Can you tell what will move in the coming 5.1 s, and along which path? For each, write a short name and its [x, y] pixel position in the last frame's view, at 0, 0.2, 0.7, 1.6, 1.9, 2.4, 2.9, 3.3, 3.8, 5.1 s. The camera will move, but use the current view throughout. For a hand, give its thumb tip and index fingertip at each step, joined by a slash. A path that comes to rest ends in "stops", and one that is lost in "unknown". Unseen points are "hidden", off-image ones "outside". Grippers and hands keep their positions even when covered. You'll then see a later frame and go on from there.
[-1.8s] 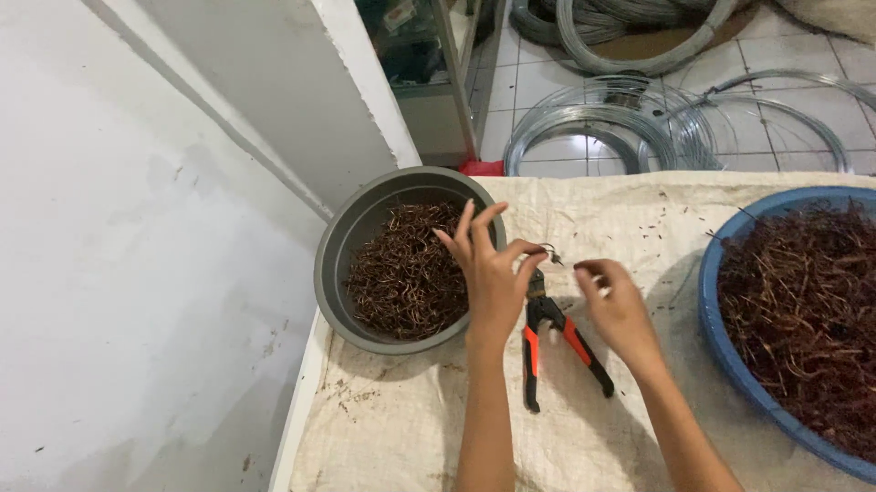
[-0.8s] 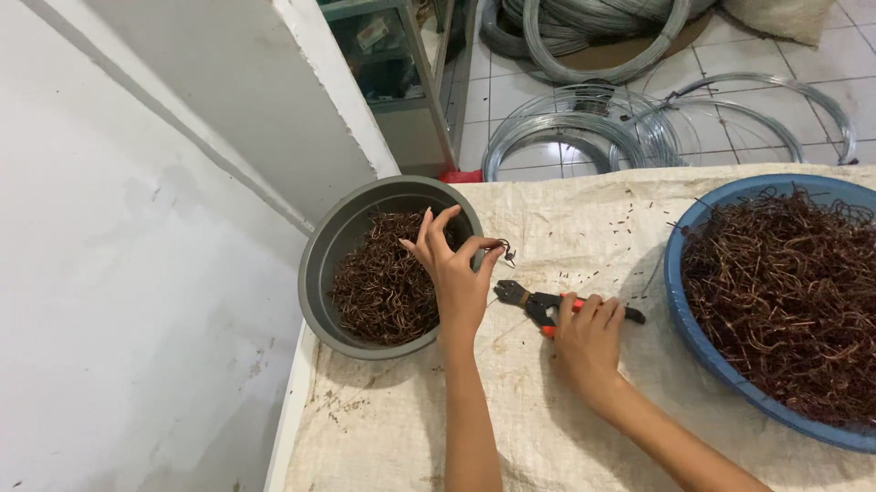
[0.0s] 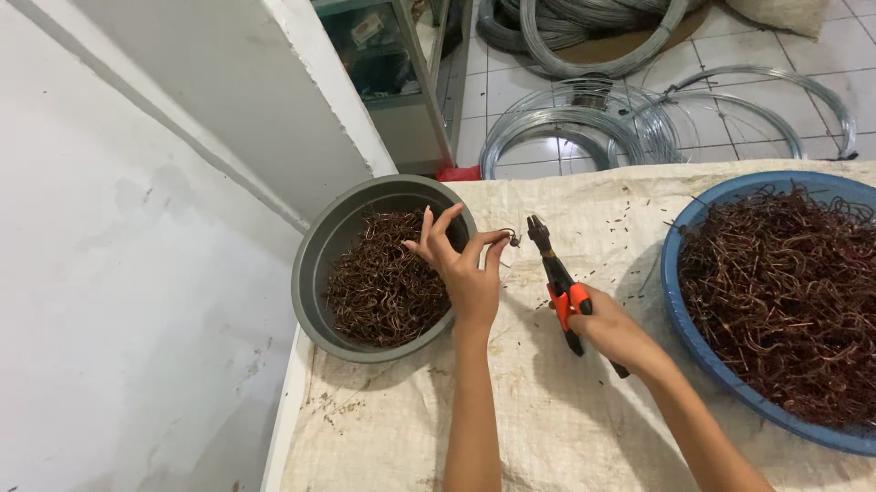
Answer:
orange and black wire cutters: [563, 284] [566, 284] [564, 284] [570, 283] [558, 290] [572, 279] [571, 290] [563, 307] [566, 305] [558, 303]
right hand: [570, 326]/[569, 321] [562, 318]/[562, 313] [557, 311]/[564, 320] [581, 316]/[576, 314] [558, 314]/[560, 312] [553, 296]/[561, 313] [596, 257]/[542, 316] [551, 294]/[543, 334] [551, 308]/[561, 339] [540, 311]/[550, 340]

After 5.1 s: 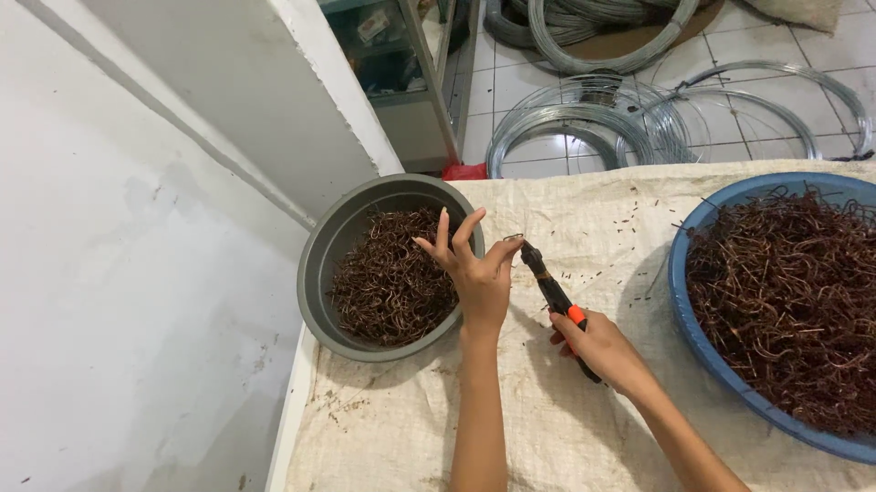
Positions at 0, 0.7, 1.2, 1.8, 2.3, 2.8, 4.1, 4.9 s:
right hand: [544, 313]/[554, 342] [548, 315]/[556, 339] [549, 315]/[555, 342] [556, 326]/[560, 344] [559, 332]/[566, 343] [555, 332]/[562, 342] [553, 323]/[559, 334] [567, 332]/[566, 337]

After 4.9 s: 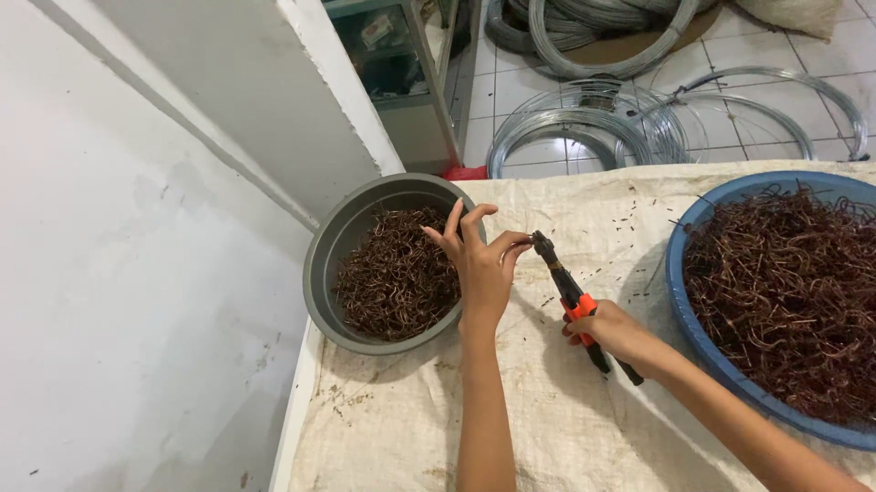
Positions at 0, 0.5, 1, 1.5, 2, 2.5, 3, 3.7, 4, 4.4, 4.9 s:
orange and black wire cutters: [574, 297] [579, 299] [581, 300] [574, 308] [577, 296] [606, 331] [577, 302] [519, 297] [523, 297] [513, 290] [513, 290]
short curved copper wire piece: [532, 238] [539, 241] [545, 240] [555, 239] [548, 239] hidden hidden hidden hidden hidden hidden
left hand: [532, 241]/[524, 240] [540, 242]/[533, 244] [546, 244]/[540, 244] [555, 242]/[549, 238] [546, 244]/[537, 238] [760, 249]/[746, 199] [596, 274]/[588, 246] [434, 279]/[430, 274] [434, 280]/[431, 273] [437, 275]/[433, 272] [419, 261]/[418, 259]
right hand: [567, 326]/[566, 331] [573, 327]/[577, 335] [570, 328]/[579, 334] [557, 331]/[564, 341] [548, 312]/[544, 322] [577, 317]/[574, 319] [558, 315]/[545, 321] [532, 315]/[533, 313] [544, 308]/[548, 307] [530, 286]/[530, 271] [451, 262]/[444, 248]

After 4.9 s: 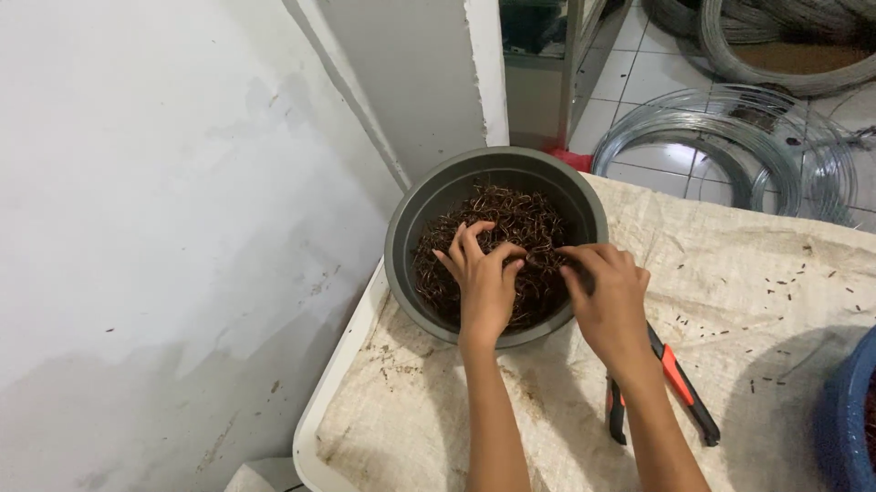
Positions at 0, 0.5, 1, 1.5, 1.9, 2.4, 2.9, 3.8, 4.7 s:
hooked, knotted copper wire piece: hidden hidden hidden hidden hidden hidden hidden [537, 253] [642, 303]
left hand: [523, 259]/[522, 256] [538, 270]/[537, 266] [491, 278]/[483, 268] [499, 287]/[492, 286] [505, 278]/[498, 272] [502, 272]/[496, 268] [506, 253]/[503, 256] [498, 246]/[500, 254] [632, 295]/[630, 288]
right hand: [561, 271]/[557, 253] [547, 270]/[550, 265] [541, 277]/[546, 260] [537, 293]/[528, 291] [537, 312]/[528, 302] [537, 307]/[536, 296] [567, 263]/[561, 263] [554, 261]/[550, 243] [670, 302]/[664, 295]

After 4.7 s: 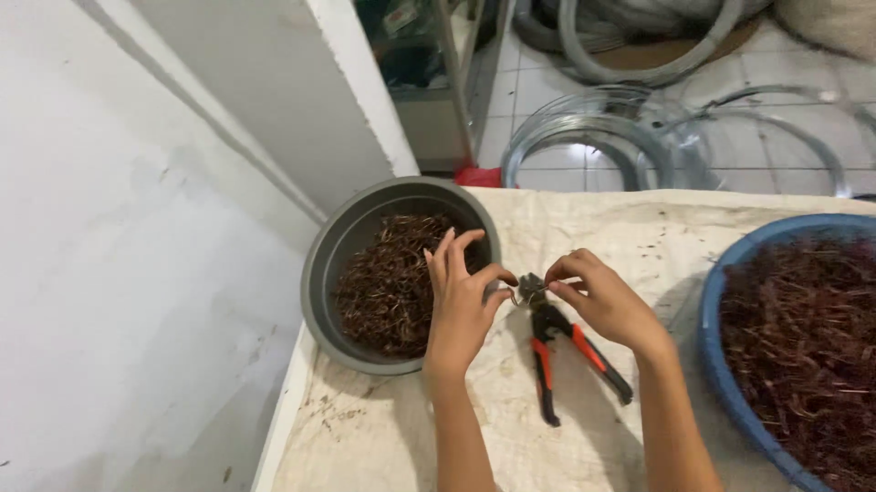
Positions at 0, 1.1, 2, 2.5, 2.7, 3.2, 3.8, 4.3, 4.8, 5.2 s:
orange and black wire cutters: [556, 332] [556, 336] [575, 325] [581, 315] [580, 303] [582, 306] [581, 307] [588, 313] [590, 316] [591, 319]
hooked, knotted copper wire piece: [528, 294] [545, 290] [554, 298] [553, 294] [546, 294] [550, 294] [528, 294] [533, 288] stops
left hand: [515, 289]/[512, 283] [539, 303]/[535, 298] [545, 309]/[543, 305] [543, 307]/[541, 303] [537, 302]/[535, 300] [542, 303]/[539, 299] [523, 297]/[521, 297] stops
right hand: [552, 286]/[549, 281] [523, 405]/[586, 332] [593, 346]/[611, 326] [579, 337]/[591, 323] [594, 323]/[591, 317] [578, 324]/[595, 315] [603, 333]/[597, 304] [594, 347]/[600, 322] stops

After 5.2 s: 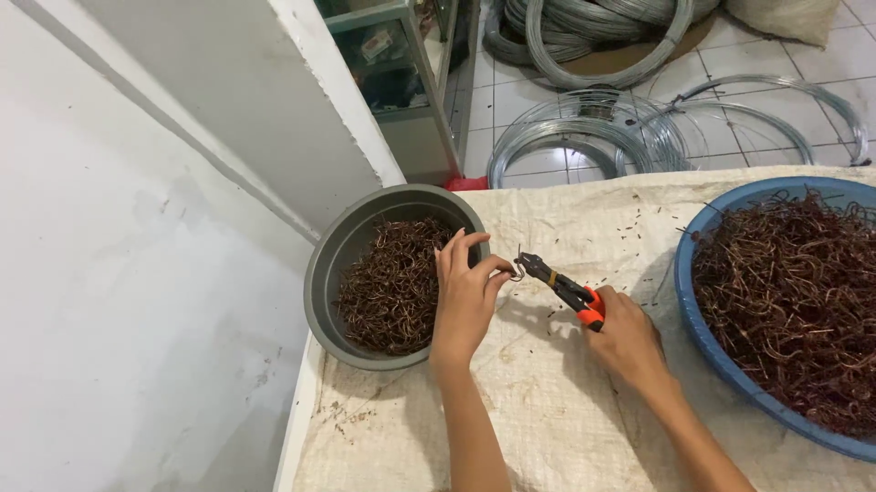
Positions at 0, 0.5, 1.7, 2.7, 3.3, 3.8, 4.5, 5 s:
orange and black wire cutters: [579, 299] [590, 304] [592, 311] [583, 300] [584, 301] [583, 303] [582, 305] [588, 301]
hooked, knotted copper wire piece: [517, 267] [524, 268] [558, 242] [530, 230] [539, 235] [541, 236] [541, 238] [552, 233]
left hand: [511, 272]/[510, 273] [518, 271]/[515, 270] [560, 251]/[556, 253] [531, 240]/[531, 249] [541, 242]/[539, 251] [544, 246]/[542, 252] [545, 247]/[543, 250] [561, 246]/[555, 246]
right hand: [590, 324]/[594, 302] [597, 334]/[598, 311] [580, 334]/[583, 336] [578, 328]/[581, 320] [577, 331]/[577, 320] [576, 333]/[574, 321] [579, 330]/[582, 329] [579, 331]/[579, 328]

